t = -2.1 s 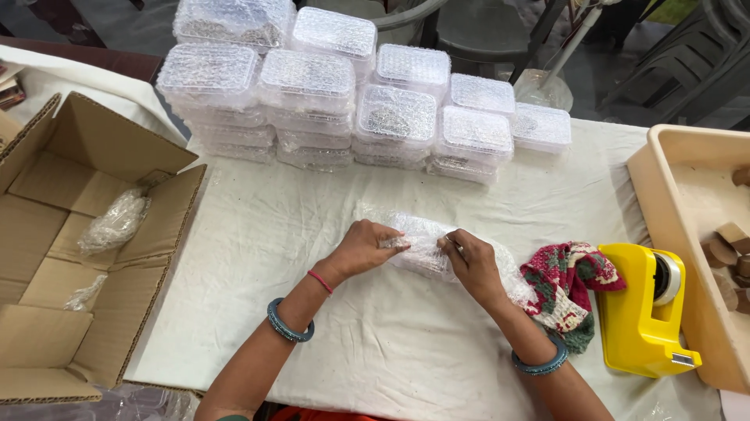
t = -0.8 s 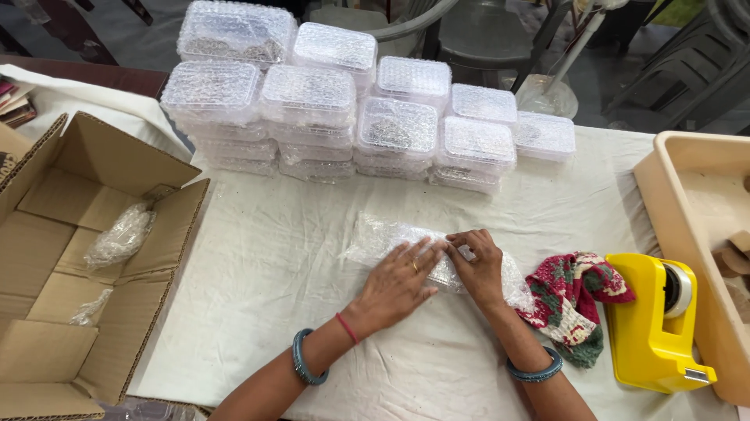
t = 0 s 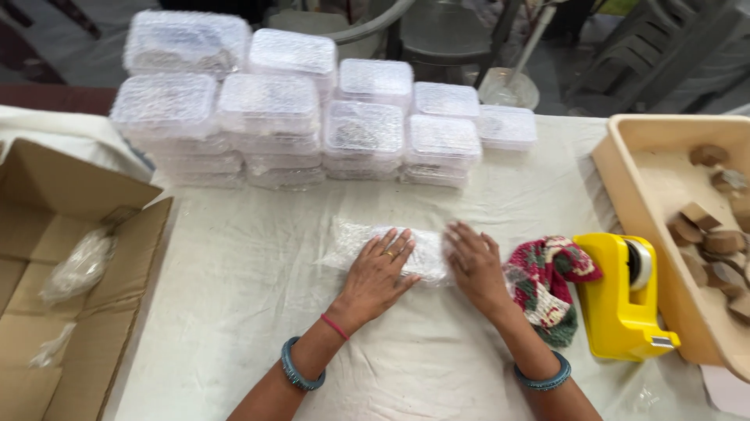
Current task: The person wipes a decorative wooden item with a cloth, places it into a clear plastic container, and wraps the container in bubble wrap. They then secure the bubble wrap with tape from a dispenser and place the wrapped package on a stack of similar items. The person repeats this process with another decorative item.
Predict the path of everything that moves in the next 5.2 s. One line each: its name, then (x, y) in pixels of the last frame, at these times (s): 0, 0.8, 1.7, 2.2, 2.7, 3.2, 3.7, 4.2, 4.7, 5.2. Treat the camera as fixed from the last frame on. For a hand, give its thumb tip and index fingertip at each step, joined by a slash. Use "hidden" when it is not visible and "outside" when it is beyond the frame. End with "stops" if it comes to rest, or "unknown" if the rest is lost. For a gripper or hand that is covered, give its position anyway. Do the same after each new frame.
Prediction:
left hand: (419, 276)/(411, 240) (435, 288)/(437, 251) (430, 281)/(436, 248) (431, 281)/(436, 248) (429, 281)/(437, 248) (430, 281)/(438, 247) (430, 281)/(437, 247) (431, 281)/(437, 246) (432, 282)/(429, 254) (400, 280)/(407, 242)
right hand: (448, 255)/(446, 233) (454, 268)/(461, 234) (492, 263)/(490, 234) (499, 253)/(506, 236) (472, 265)/(466, 241) (471, 258)/(462, 239) (499, 294)/(502, 256) (453, 268)/(463, 248) (442, 267)/(448, 248) (407, 284)/(410, 251)

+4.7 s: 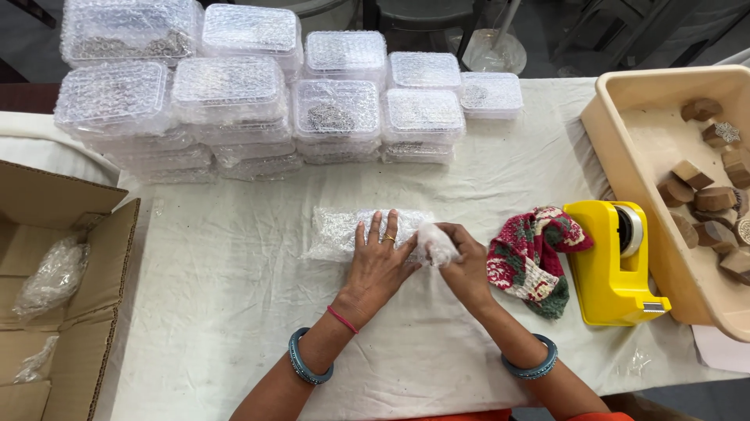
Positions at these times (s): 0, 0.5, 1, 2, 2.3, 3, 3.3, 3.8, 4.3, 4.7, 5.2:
left hand: (420, 263)/(414, 236) (386, 265)/(390, 226) (366, 240)/(377, 225) (356, 221)/(356, 205) (345, 214)/(354, 214) (395, 252)/(380, 213) (402, 258)/(400, 228) (416, 260)/(398, 223) (423, 253)/(398, 227) stops
right hand: (428, 248)/(433, 227) (394, 269)/(394, 235) (444, 253)/(447, 233) (387, 270)/(383, 235) (403, 245)/(410, 209) (478, 222)/(477, 208) (550, 252)/(543, 236) (434, 258)/(436, 223) (441, 266)/(445, 241) (430, 267)/(444, 234) (434, 264)/(440, 235)

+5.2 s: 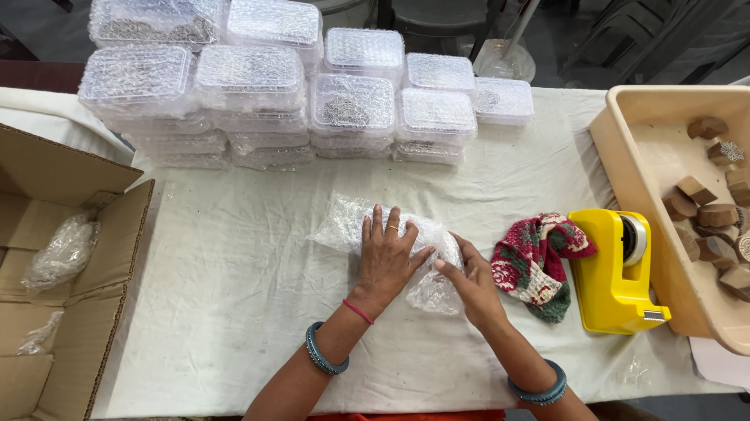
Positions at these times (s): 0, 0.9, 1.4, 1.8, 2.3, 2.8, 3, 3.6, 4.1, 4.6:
bubble-wrapped clear plastic container: (408, 241) (395, 239) (400, 245) (403, 250) (391, 240) (388, 242) (380, 241) (373, 239) (379, 236) (379, 236)
left hand: (432, 249)/(410, 224) (405, 257)/(408, 223) (390, 238)/(390, 220) (386, 233)/(388, 239) (355, 231)/(352, 212) (391, 254)/(386, 222) (368, 250)/(368, 220) (342, 245)/(300, 206) (340, 218)/(326, 193) (338, 213)/(340, 206)
right hand: (440, 264)/(446, 236) (429, 244)/(430, 232) (437, 241)/(433, 223) (430, 274)/(419, 253) (401, 272)/(393, 237) (399, 263)/(391, 231) (383, 258)/(377, 219) (360, 240)/(366, 227) (358, 225)/(366, 223) (356, 230)/(355, 224)

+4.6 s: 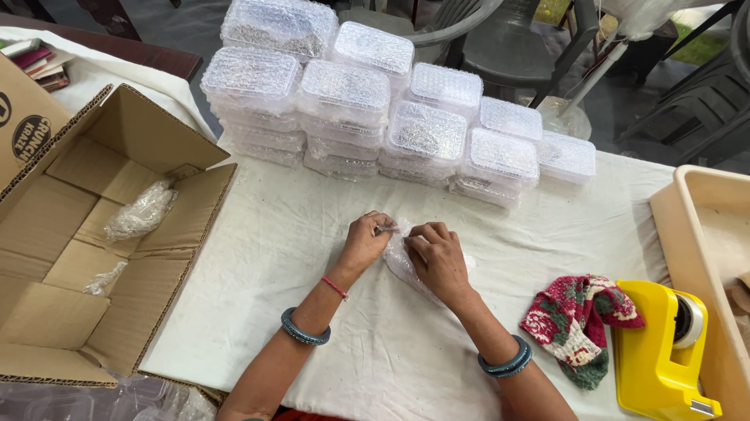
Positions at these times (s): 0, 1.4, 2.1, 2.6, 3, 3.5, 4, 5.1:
left hand: (390, 231)/(394, 225) (422, 250)/(396, 216) (438, 279)/(422, 242) (420, 272)/(399, 227) (406, 268)/(412, 244) (426, 283)/(417, 251) (432, 293)/(426, 258) (450, 313)/(426, 260)
right hand: (407, 250)/(407, 244) (417, 248)/(413, 239) (456, 263)/(445, 248) (433, 281)/(413, 252) (432, 278)/(416, 256) (457, 270)/(449, 253) (438, 281)/(428, 262) (739, 407)/(745, 392)

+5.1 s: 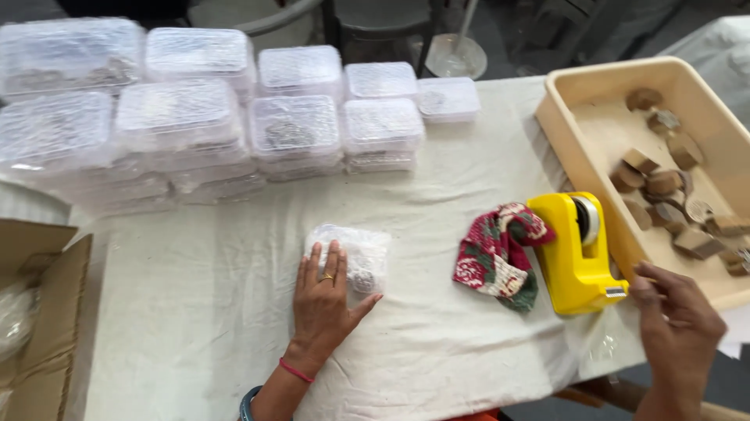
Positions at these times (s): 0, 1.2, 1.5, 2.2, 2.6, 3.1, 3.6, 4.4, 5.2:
strip of clear tape: hidden (601, 248) (602, 247) (617, 298) (609, 308) (497, 265) (342, 238) (345, 244) hidden
left hand: (379, 295)/(340, 252) (365, 271)/(338, 257) stops
right hand: (631, 284)/(633, 269) (611, 268)/(606, 272) (610, 267)/(607, 271) (621, 306)/(616, 321) (611, 311)/(613, 328) (499, 270)/(502, 281) (341, 236)/(357, 240) (341, 242)/(360, 235) (384, 237)/(386, 225)

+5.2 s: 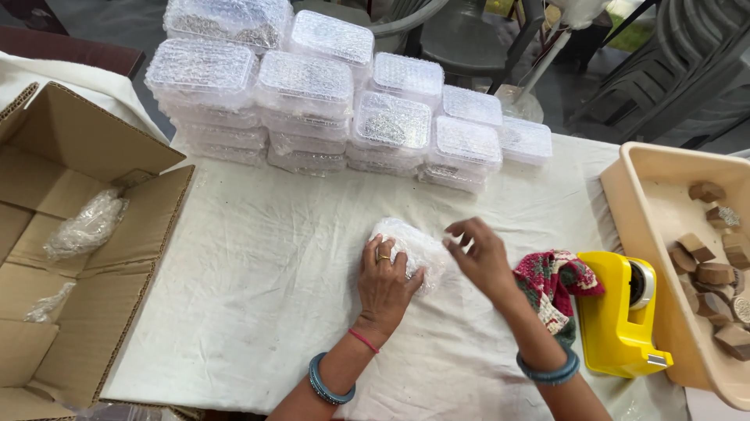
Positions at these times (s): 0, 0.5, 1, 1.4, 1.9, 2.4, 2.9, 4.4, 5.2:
strip of clear tape: hidden hidden hidden hidden (655, 326) (662, 322) (658, 371) (392, 247) (401, 252)
left hand: (420, 270)/(401, 257) (363, 232)/(364, 217) (390, 250)/(384, 243) (389, 251)/(382, 242) (385, 253)/(380, 242) (388, 252)/(384, 240) (386, 252)/(382, 239) (394, 257)/(385, 238) (395, 257)/(387, 240)
right hand: (442, 245)/(446, 234) (427, 276)/(422, 256) (427, 275)/(420, 256) (523, 293)/(523, 275) (665, 340)/(657, 340) (673, 341)/(672, 348) (659, 377)/(653, 385) (395, 246)/(410, 248) (403, 254)/(430, 248)

